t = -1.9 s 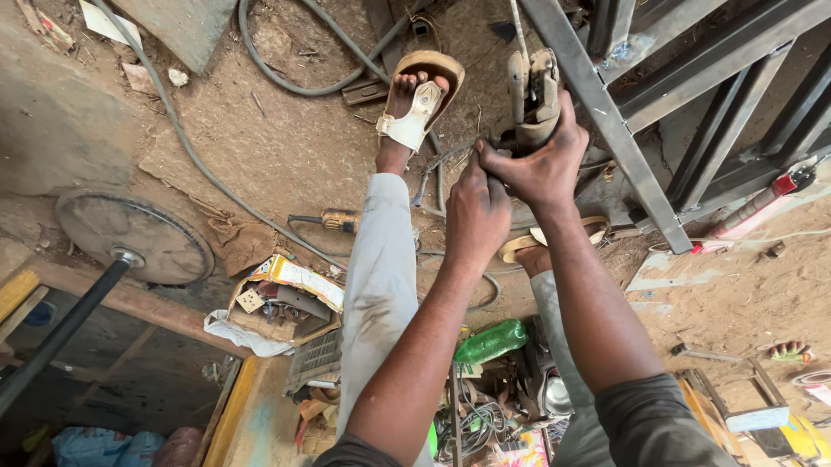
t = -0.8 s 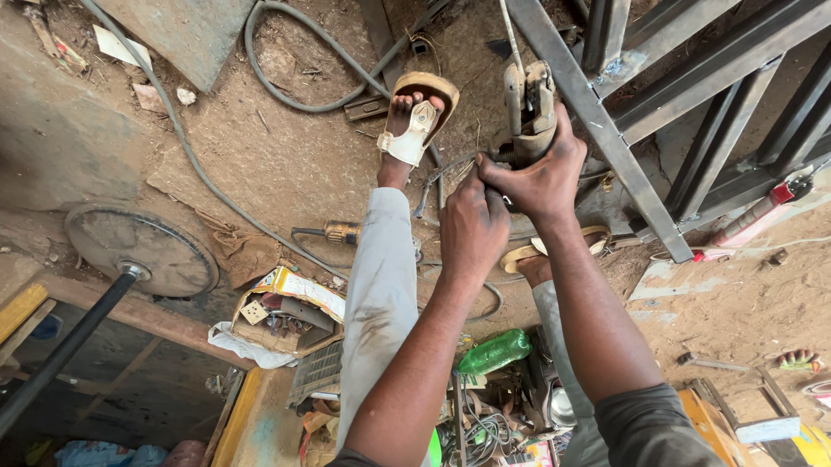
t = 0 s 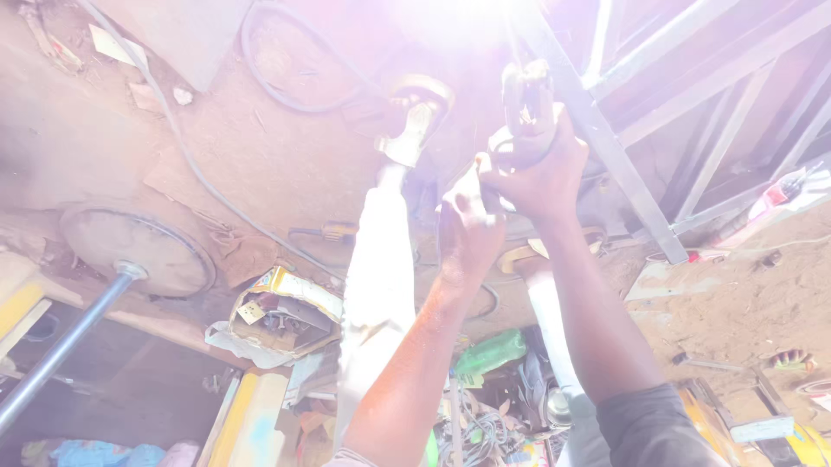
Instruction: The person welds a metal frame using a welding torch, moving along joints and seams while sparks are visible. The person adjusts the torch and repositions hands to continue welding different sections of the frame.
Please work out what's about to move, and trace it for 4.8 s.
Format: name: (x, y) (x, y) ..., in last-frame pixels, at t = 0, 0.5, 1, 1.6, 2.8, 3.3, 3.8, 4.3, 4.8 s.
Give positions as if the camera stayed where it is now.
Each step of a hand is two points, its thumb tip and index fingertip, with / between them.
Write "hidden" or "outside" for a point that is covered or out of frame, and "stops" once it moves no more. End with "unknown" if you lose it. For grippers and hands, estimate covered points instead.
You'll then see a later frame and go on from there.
left hand: (488, 183)/(483, 158) (484, 182)/(483, 167) (484, 180)/(482, 158) (483, 186)/(487, 171) (484, 188)/(488, 178) (484, 176)/(488, 177) (486, 175)/(487, 164) stops

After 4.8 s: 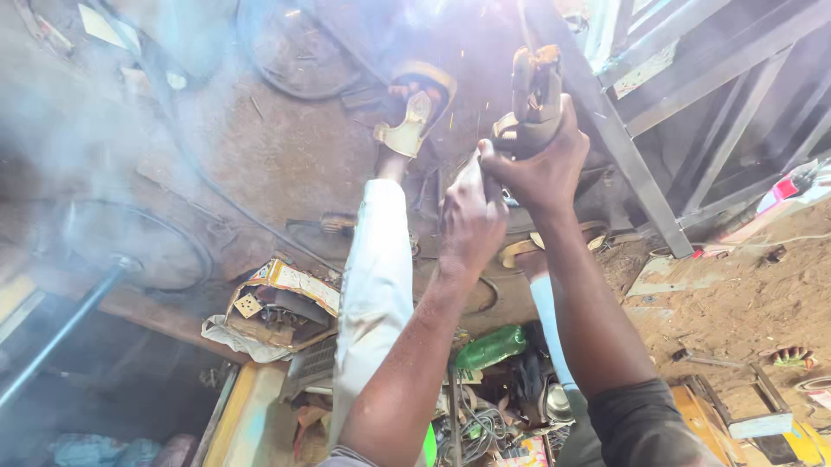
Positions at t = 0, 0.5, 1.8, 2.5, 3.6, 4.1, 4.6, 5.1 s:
welding electrode holder with rod: (538, 102) (543, 101) (667, 182) (681, 164) (670, 178) (667, 178) (667, 182) (671, 176)
left hand: (491, 161)/(496, 154) (495, 170)/(496, 153) (607, 255)/(593, 173) (613, 258)/(600, 170) (616, 243)/(597, 175) (622, 245)/(612, 175) (621, 245)/(614, 175) (613, 244)/(610, 172)
right hand: (484, 140)/(529, 109) (488, 139)/(532, 107) (609, 177)/(660, 168) (619, 163)/(670, 152) (611, 176)/(662, 165) (609, 177)/(651, 166) stops

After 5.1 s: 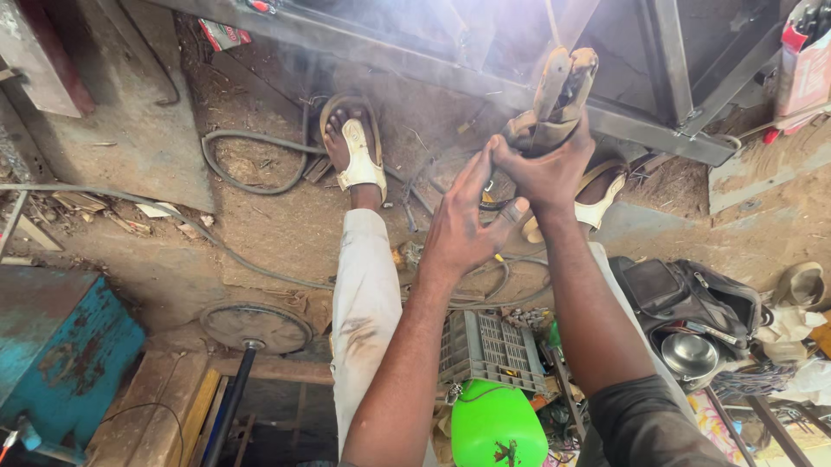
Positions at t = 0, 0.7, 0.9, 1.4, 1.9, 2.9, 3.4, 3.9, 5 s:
right hand: (496, 136)/(536, 105) (498, 138)/(544, 102) (498, 136)/(543, 98) (497, 133)/(546, 93) (498, 133)/(550, 93) (497, 136)/(543, 97) (499, 137)/(546, 98) (496, 136)/(539, 104) (491, 147)/(539, 107)

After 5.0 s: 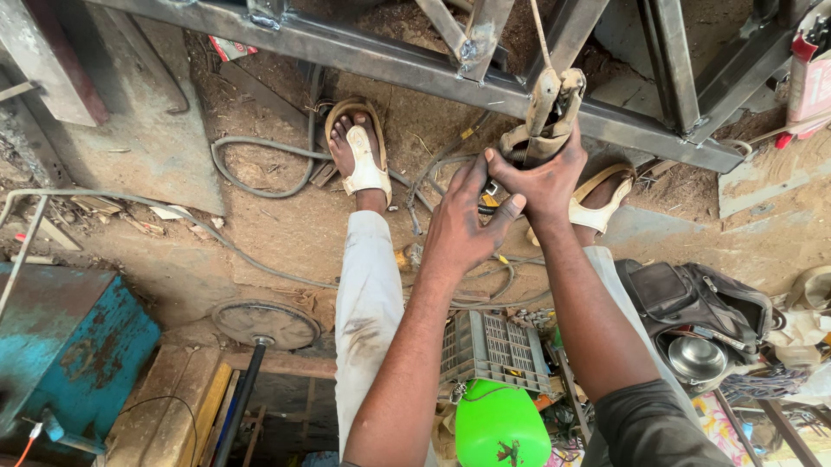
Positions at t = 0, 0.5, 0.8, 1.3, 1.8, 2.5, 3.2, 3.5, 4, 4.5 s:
welding electrode holder with rod: (549, 123) (546, 126) (545, 123) (577, 120) outside outside outside outside outside outside
left hand: (525, 202)/(479, 155) (520, 203)/(483, 152) (519, 203)/(484, 150) (526, 202)/(489, 136) (538, 197)/(493, 116) (535, 193)/(499, 119) (542, 191)/(506, 120) (538, 192)/(508, 120) stops
right hand: (491, 151)/(540, 110) (488, 152)/(531, 114) (487, 152)/(529, 114) (505, 140)/(567, 99) (533, 10)/outside outside outside (528, 2)/outside outside outside

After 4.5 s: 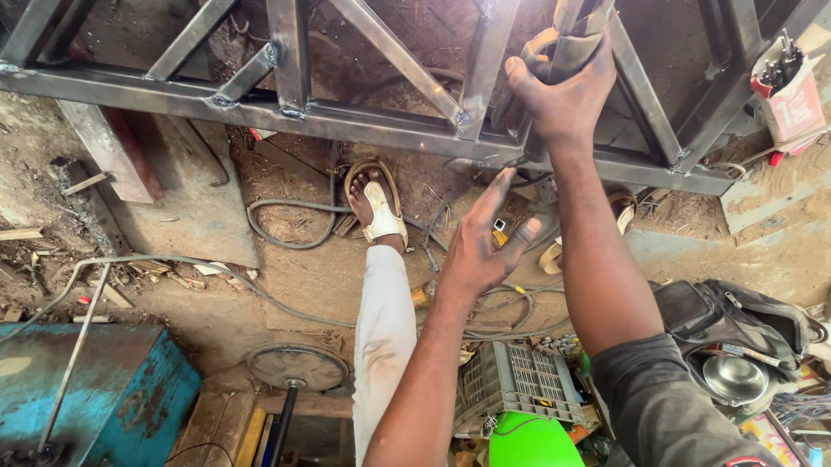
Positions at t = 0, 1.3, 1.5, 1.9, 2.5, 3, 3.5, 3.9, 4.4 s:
welding electrode holder with rod: (575, 29) (570, 32) (568, 30) (590, 78) (506, 163) (449, 42) outside outside outside
left hand: (536, 226)/(507, 170) (535, 224)/(506, 169) (539, 222)/(507, 167) (523, 202)/(488, 161) (469, 215)/(472, 210) (401, 151)/(387, 79) outside outside outside
right hand: (512, 64)/(569, 17) (510, 63)/(561, 13) (512, 63)/(564, 7) (519, 108)/(578, 70) (465, 212)/(498, 160) (399, 138)/(448, 39) outside outside outside

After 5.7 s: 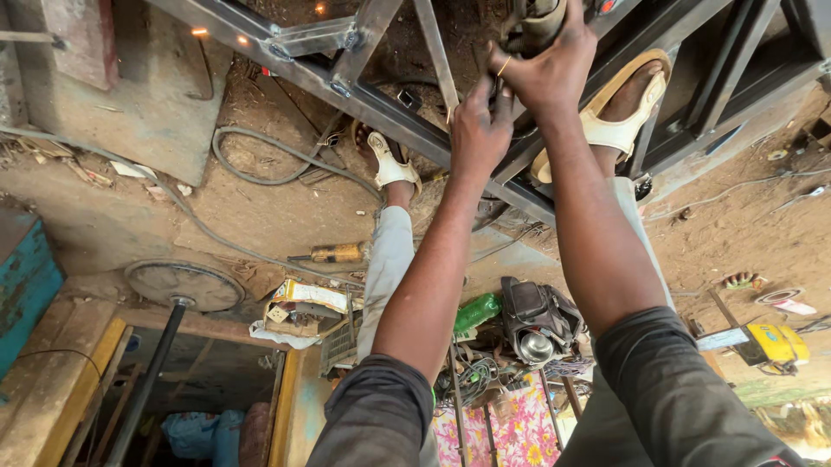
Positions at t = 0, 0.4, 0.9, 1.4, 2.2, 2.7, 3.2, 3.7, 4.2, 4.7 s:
left hand: (508, 86)/(500, 74) (508, 82)/(496, 65) (508, 82)/(491, 56) (510, 82)/(492, 54) (508, 80)/(492, 48) (508, 79)/(492, 52) (506, 81)/(488, 49) (506, 82)/(489, 52) (506, 81)/(493, 58) (509, 81)/(492, 45)
right hand: (496, 46)/(539, 3) (497, 38)/(537, 7) (497, 36)/(537, 8) (499, 38)/(542, 2) (498, 39)/(542, 7) (497, 41)/(536, 16) (500, 41)/(542, 7) (495, 40)/(522, 19) (495, 39)/(531, 12) (503, 34)/(546, 1)

